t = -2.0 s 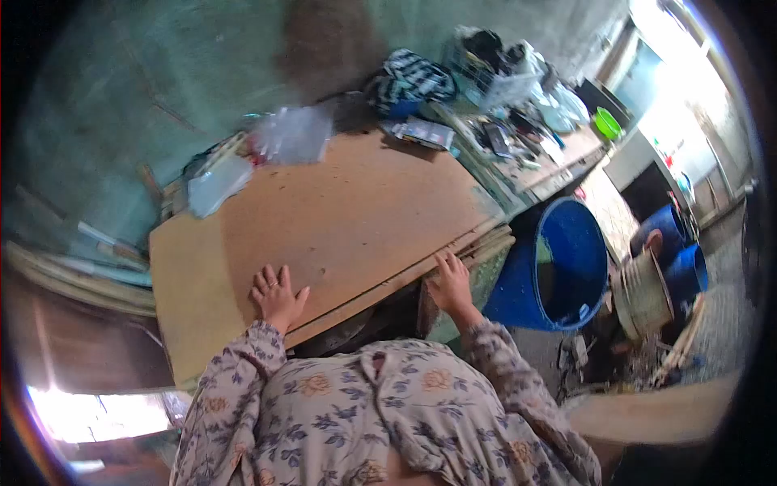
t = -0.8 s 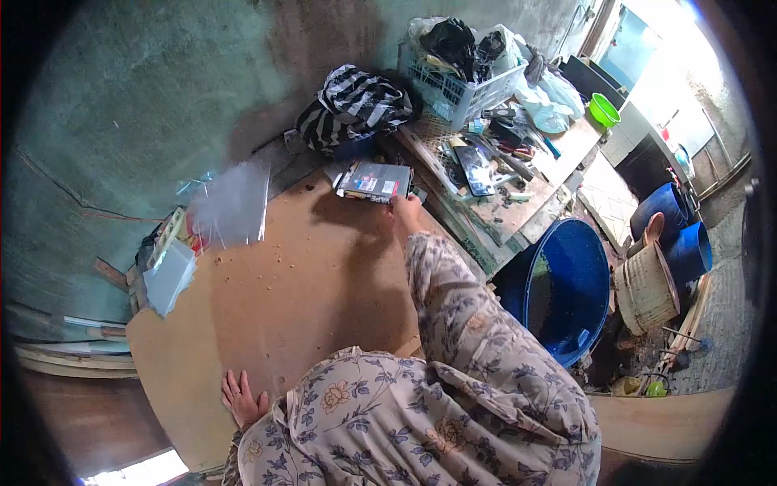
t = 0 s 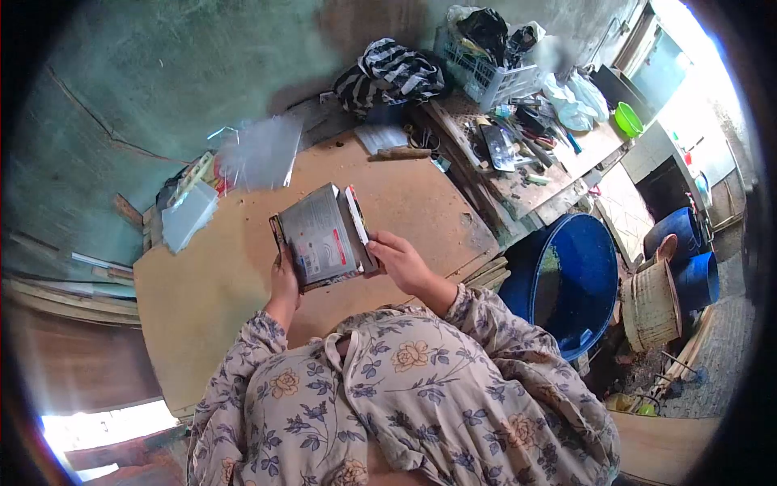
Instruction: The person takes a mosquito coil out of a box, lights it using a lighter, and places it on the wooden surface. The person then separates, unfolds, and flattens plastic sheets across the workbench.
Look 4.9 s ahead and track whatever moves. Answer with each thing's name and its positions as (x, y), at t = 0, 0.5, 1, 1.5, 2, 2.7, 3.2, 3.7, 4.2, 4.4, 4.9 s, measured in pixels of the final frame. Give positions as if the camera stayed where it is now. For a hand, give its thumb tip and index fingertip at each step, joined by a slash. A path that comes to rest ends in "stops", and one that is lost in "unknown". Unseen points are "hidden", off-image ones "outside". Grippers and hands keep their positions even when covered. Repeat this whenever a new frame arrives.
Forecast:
grey mosquito coil box: (322, 237) (310, 243) (301, 243) (314, 247) (327, 252) (315, 244) (302, 246) (300, 235) (311, 253) (311, 257) (304, 295)
black spiral mosquito coil: hidden hidden hidden hidden hidden (371, 237) (366, 238) (354, 203) (371, 236) (374, 242) (365, 290)
left hand: (281, 245)/(294, 245) (269, 248)/(287, 245) (261, 245)/(275, 246) (273, 242)/(278, 243) (306, 259)/(305, 249) (290, 254)/(292, 242) (283, 255)/(284, 245) (282, 256)/(286, 243) (296, 265)/(296, 244) (296, 269)/(296, 247) (291, 300)/(301, 283)
right hand: (370, 244)/(359, 237) (363, 249)/(356, 233) (362, 256)/(351, 237) (356, 264)/(341, 251) (353, 270)/(345, 267) (373, 229)/(366, 216) (385, 220)/(372, 206) (368, 230)/(373, 210) (372, 211)/(370, 211) (368, 214)/(365, 219) (363, 256)/(361, 260)

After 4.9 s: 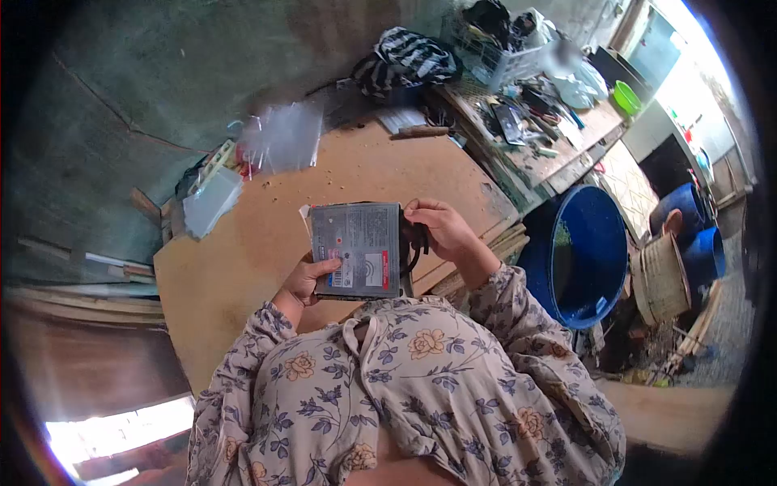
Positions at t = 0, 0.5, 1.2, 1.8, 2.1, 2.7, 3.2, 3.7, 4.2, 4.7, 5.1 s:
grey mosquito coil box: (356, 250) (345, 264) (370, 253) (387, 241) (379, 236) (374, 200) (360, 147) stops
black spiral mosquito coil: (413, 243) (399, 265) (424, 242) (439, 225) (432, 211) hidden hidden hidden hidden hidden hidden
short black mosquito coil piece: hidden hidden hidden hidden hidden (417, 186) (396, 136) (398, 184) (405, 186) stops
left hand: (338, 261)/(344, 247) (326, 278)/(338, 262) (357, 267)/(364, 254) (380, 254)/(383, 244) (373, 247)/(377, 241) (372, 203)/(372, 206) (360, 156)/(351, 149) (396, 193)/(396, 191) (404, 190)/(401, 186) (402, 193)/(401, 186) (404, 192)/(407, 181)
right hand: (409, 211)/(407, 216) (397, 236)/(395, 239) (418, 213)/(418, 218) (435, 199)/(435, 204) (435, 198)/(434, 199) (420, 183)/(419, 185) (396, 140)/(397, 138) (409, 168)/(407, 166) (545, 130)/(555, 121) (548, 118)/(551, 114) (517, 105)/(517, 103)

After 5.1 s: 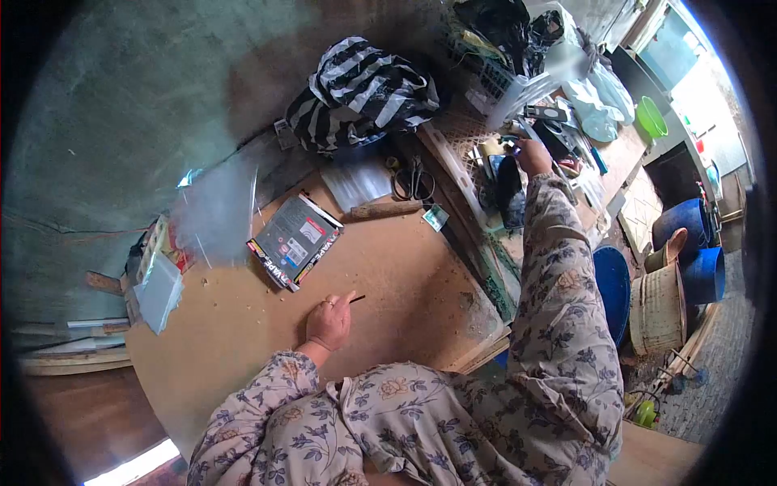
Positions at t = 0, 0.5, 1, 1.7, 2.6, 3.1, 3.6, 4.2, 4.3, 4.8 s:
short black mosquito coil piece: (356, 299) (359, 300) (296, 297) (301, 362) stops
purple lighter: hidden (527, 128) (350, 313) (342, 353) (334, 349) stops
left hand: (348, 308)/(352, 293) (346, 306)/(351, 293) (288, 306)/(284, 306) (287, 364)/(281, 364) (291, 363)/(282, 360) (290, 360)/(278, 356) (293, 359)/(280, 357) (294, 361)/(282, 360) stops
right hand: (518, 150)/(517, 144) (525, 133)/(529, 127) (344, 287)/(347, 309) (341, 333)/(340, 357) (339, 329)/(336, 359) stops

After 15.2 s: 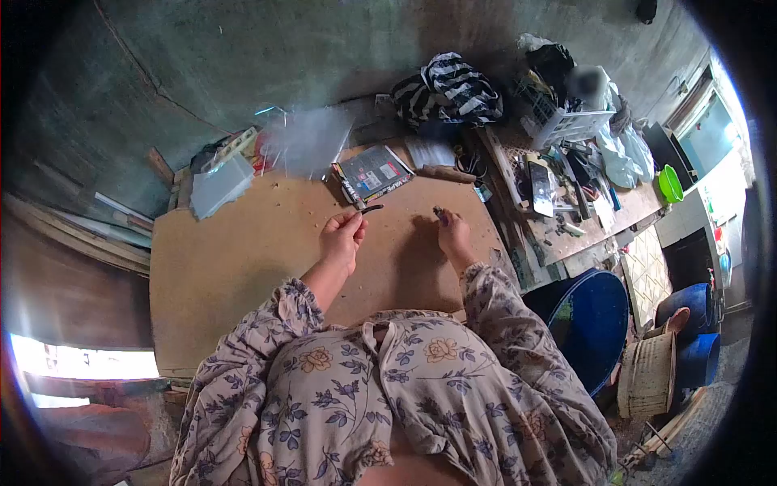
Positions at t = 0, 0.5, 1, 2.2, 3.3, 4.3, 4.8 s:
short black mosquito coil piece: (370, 209) (384, 207) (434, 245) (493, 270) stops
left hand: (358, 215)/(352, 215) (375, 216)/(376, 219) (386, 258)/(380, 246) (318, 283)/(309, 259) (216, 294)/(199, 279) (213, 289)/(196, 270) (213, 288)/(196, 271)
right hand: (442, 220)/(444, 213) (405, 219)/(407, 213) (437, 240)/(437, 241) (500, 265)/(503, 268) (418, 269)/(425, 256) (322, 146)/(346, 138) (323, 138)/(328, 137)

